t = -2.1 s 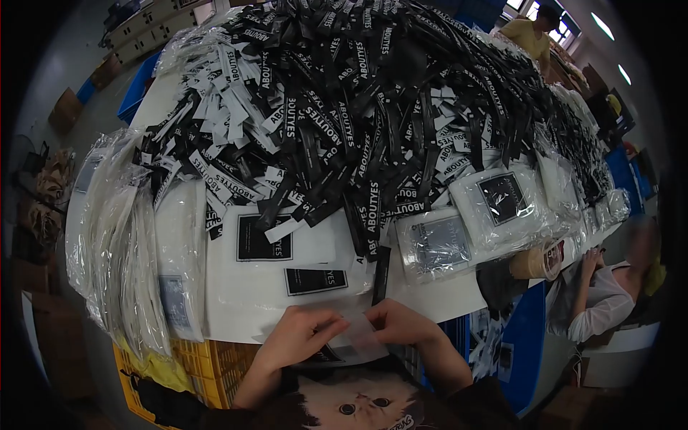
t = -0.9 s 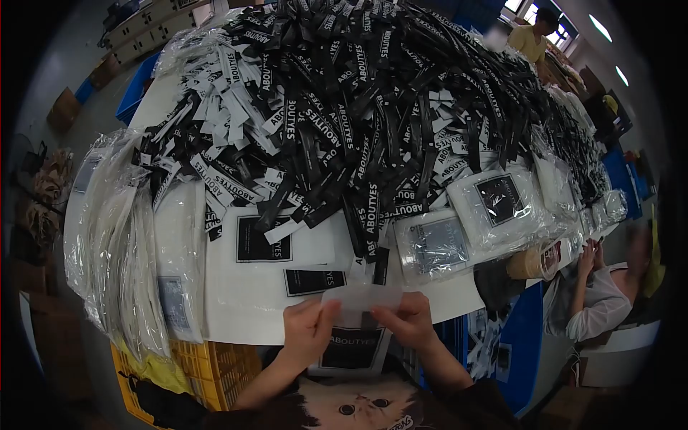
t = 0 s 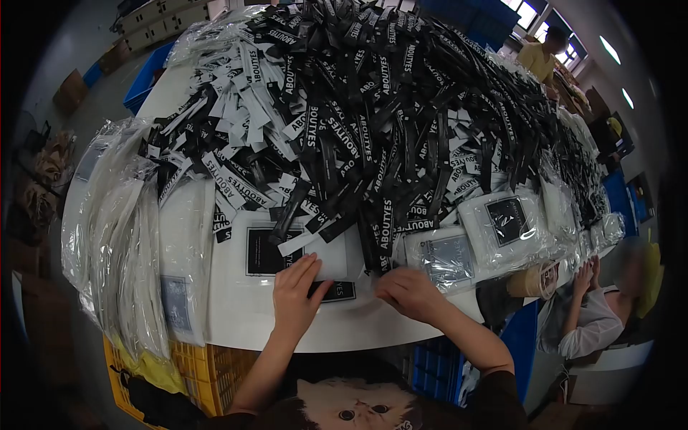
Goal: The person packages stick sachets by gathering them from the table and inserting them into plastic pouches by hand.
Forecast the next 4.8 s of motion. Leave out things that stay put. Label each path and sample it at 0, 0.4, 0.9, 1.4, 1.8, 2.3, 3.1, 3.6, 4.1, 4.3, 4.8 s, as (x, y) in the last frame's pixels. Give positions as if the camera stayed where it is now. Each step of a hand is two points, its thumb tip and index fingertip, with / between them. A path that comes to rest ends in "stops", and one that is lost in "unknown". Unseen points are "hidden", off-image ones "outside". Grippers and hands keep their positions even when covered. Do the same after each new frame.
clear pouch with black label: (282, 250) (277, 257) (269, 263) (339, 305) (333, 309) (330, 303) (359, 327) (354, 321) (334, 346) (338, 344) (346, 333)
bunch of black and white stick sachets: (382, 279) (281, 229) (430, 324) (410, 309) (394, 319) (392, 325) (442, 320) (426, 320) (377, 330) (365, 344) (369, 344)
left hand: (327, 282)/(318, 262) (321, 281)/(316, 274) (270, 296)/(269, 280) (359, 343)/(370, 320) (348, 332)/(347, 324) (345, 336)/(342, 322) (378, 344)/(365, 290) (373, 335)/(347, 278) (333, 319)/(333, 311) (338, 322)/(339, 316) (344, 321)/(341, 317)
right hand: (379, 296)/(382, 292) (292, 240)/(285, 236) (411, 313)/(408, 319) (378, 313)/(382, 325) (353, 342)/(351, 327) (378, 321)/(376, 298) (454, 298)/(443, 295) (421, 301)/(407, 294) (393, 299)/(394, 284) (372, 329)/(365, 323) (377, 315)/(369, 312)

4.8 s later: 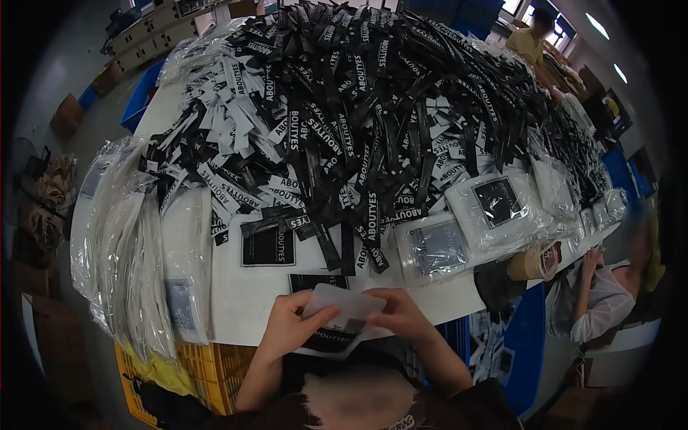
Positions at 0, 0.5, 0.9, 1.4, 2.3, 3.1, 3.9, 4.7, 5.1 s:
clear pouch with black label: (338, 322) (362, 322) hidden hidden hidden hidden hidden hidden hidden
clear pouch with black label: (277, 244) (277, 244) (277, 244) (278, 244) (266, 277) (314, 303) (336, 311) (343, 332) (348, 346)
bunch of black and white stick sachets: hidden hidden hidden (372, 235) (408, 328) (343, 309) (399, 304) (387, 322) (362, 345)
left hand: (335, 310)/(332, 307) (362, 318)/(362, 312) (303, 271)/(298, 258) (312, 275)/(298, 254) (266, 305)/(262, 283) (311, 321)/(311, 310) (364, 336)/(348, 283) (337, 321)/(333, 293) (344, 333)/(345, 326)
right hand: (365, 302)/(358, 301) (377, 316)/(374, 310) (428, 312)/(419, 284) (375, 265)/(367, 215) (387, 312)/(385, 322) (327, 330)/(324, 299) (361, 313)/(369, 313) (386, 307)/(382, 290) (365, 344)/(362, 343)

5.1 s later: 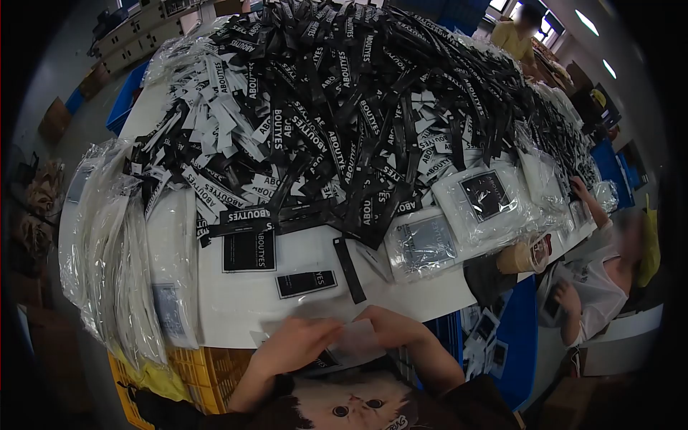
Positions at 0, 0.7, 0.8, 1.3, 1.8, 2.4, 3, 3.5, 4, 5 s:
clear pouch with black label: (339, 346) (353, 322) (370, 321) hidden hidden hidden hidden hidden hidden hidden
clear pouch with black label: (260, 250) (260, 250) (260, 250) (262, 257) (263, 252) (282, 274) (285, 281) (287, 281) (315, 305) (324, 302)
bunch of black and white stick sachets: (349, 270) (349, 270) (349, 270) (349, 270) (350, 252) (386, 270) (427, 306) (414, 308) (386, 295) (372, 296)
left hand: (333, 333)/(334, 326) (332, 314)/(335, 309) (356, 334)/(359, 326) (297, 277)/(287, 252) (262, 263)/(264, 249) (290, 294)/(291, 269) (284, 300)/(281, 280) (293, 302)/(292, 281) (338, 332)/(345, 301) (341, 321)/(336, 317)
right hand: (356, 343)/(352, 342) (370, 307)/(365, 301) (391, 310)/(388, 306) (358, 273)/(371, 249) (350, 268)/(367, 245) (374, 285)/(388, 276) (390, 296)/(391, 291) (377, 303)/(381, 307) (363, 293)/(363, 306) (336, 324)/(346, 322)

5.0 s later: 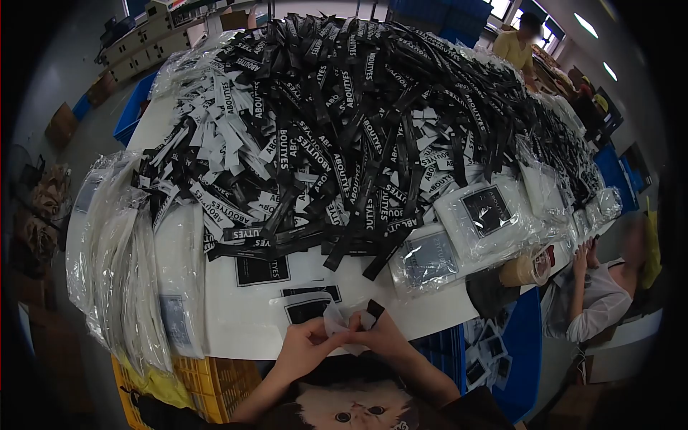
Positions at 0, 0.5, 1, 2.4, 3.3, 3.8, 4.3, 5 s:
clear pouch with black label: (327, 317) (309, 325) (321, 338) (332, 345) (332, 356) (337, 338) hidden hidden
bunch of black and white stick sachets: (371, 313) (340, 347) (389, 322) (379, 318) (348, 345) hidden hidden hidden
left hand: (344, 334)/(339, 331) (331, 337)/(333, 326) (365, 363)/(350, 317) (323, 327)/(320, 315) (333, 343)/(327, 340) (327, 322)/(329, 318) (303, 298)/(295, 280) (284, 283)/(282, 268)
right hand: (339, 337)/(349, 336) (342, 338)/(335, 312) (356, 338)/(361, 330) (365, 321)/(359, 297) (350, 342)/(349, 345) (352, 328)/(350, 325) (458, 341)/(451, 325) (342, 236)/(339, 217)

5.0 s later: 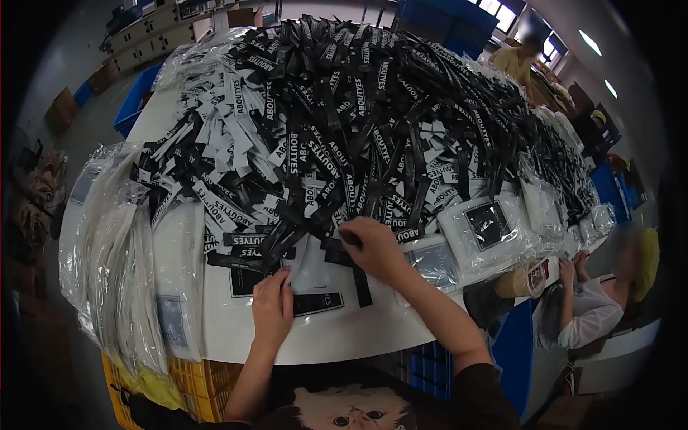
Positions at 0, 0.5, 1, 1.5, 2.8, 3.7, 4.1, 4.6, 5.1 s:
clear pouch with black label: (271, 275) (237, 254) (286, 286) (326, 322) (336, 333) (335, 353) (346, 341) (383, 349) hidden
bunch of black and white stick sachets: (350, 239) (374, 185) (431, 345) (392, 316) (396, 328) (350, 350) hidden hidden hidden
bunch of black and white stick sachets: (362, 286) (362, 286) (362, 286) (362, 286) (362, 286) (362, 286) (362, 286) (362, 286) (387, 296)
left hand: (287, 288)/(287, 273) (241, 285)/(252, 289) (277, 320)/(271, 293) (342, 353)/(351, 331) (353, 356)/(338, 305) (337, 342)/(336, 338) (329, 336)/(326, 333) (368, 353)/(371, 345) (307, 294)/(301, 274)
right hand: (348, 244)/(347, 225) (377, 166)/(373, 163) (415, 331)/(407, 336) (367, 320)/(376, 329) (379, 317)/(374, 310) (361, 346)/(353, 344) (359, 349)/(352, 342) (398, 343)/(395, 336) (386, 310)/(390, 291)

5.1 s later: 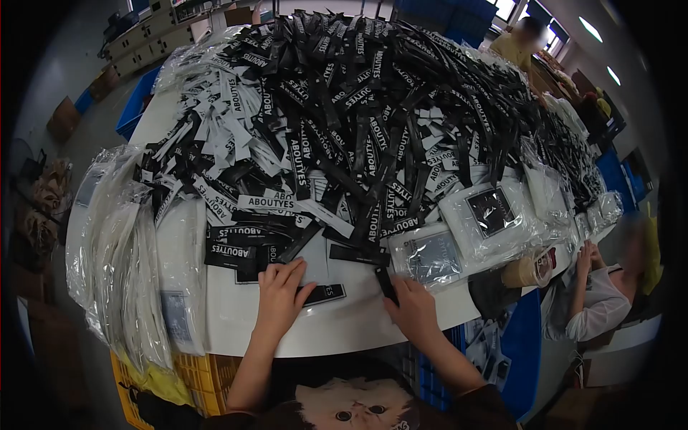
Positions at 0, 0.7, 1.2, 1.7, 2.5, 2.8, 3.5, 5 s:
clear pouch with black label: (275, 261) (269, 259) (309, 296) (340, 320) (324, 310) (337, 325) (341, 343) (431, 353)
bunch of black and white stick sachets: (387, 286) (337, 217) (413, 325) (404, 320) (385, 325) (412, 322) (389, 323) hidden
left hand: (307, 285)/(301, 265) (276, 279)/(272, 259) (327, 325)/(335, 297) (369, 349)/(366, 322) (333, 331)/(319, 313) (374, 355)/(366, 305) (342, 325)/(337, 301) (345, 321)/(343, 308)
right hand: (388, 301)/(392, 281) (338, 227)/(341, 210) (398, 320)/(396, 325) (378, 319)/(385, 325) (355, 330)/(359, 314) (380, 320)/(378, 317) (380, 312)/(365, 300) (438, 341)/(435, 332)

